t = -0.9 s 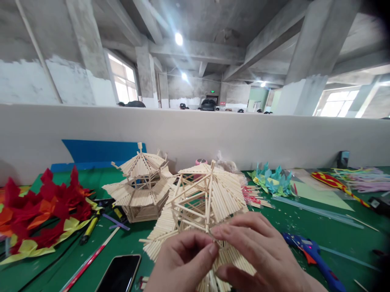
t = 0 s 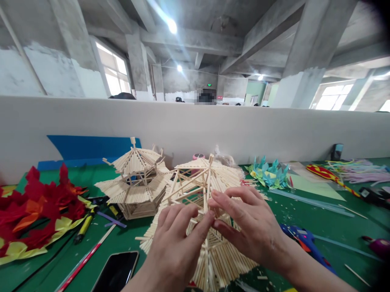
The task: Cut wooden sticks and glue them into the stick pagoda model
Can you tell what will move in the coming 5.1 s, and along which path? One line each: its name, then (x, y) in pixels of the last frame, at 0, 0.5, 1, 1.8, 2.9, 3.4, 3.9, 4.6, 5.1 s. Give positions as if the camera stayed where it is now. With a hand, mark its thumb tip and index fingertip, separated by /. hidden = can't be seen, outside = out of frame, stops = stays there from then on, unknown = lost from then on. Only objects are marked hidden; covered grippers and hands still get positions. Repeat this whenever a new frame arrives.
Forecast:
left hand: (198, 228)/(213, 215) (195, 223)/(215, 213) (192, 224)/(215, 210) (191, 223)/(216, 212) (191, 220)/(212, 208) (190, 222)/(212, 209) (197, 227)/(210, 210) (194, 226)/(209, 213) (196, 230)/(209, 212)
right hand: (219, 219)/(211, 195) (219, 220)/(218, 196) (218, 230)/(210, 229) (215, 217)/(214, 229) (219, 220)/(212, 224) (218, 219)/(213, 229) (218, 219)/(213, 230) (214, 219)/(212, 230) (215, 221)/(211, 232)

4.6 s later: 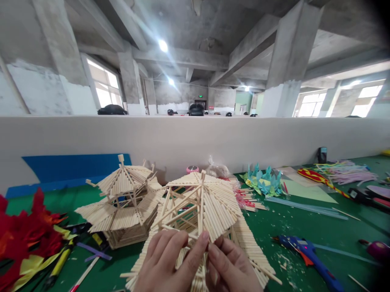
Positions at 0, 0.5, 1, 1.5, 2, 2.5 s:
left hand: (188, 255)/(204, 236) (190, 260)/(204, 236) (188, 258)/(204, 235) (187, 257)/(206, 234) (190, 256)/(207, 234) (194, 250)/(209, 231)

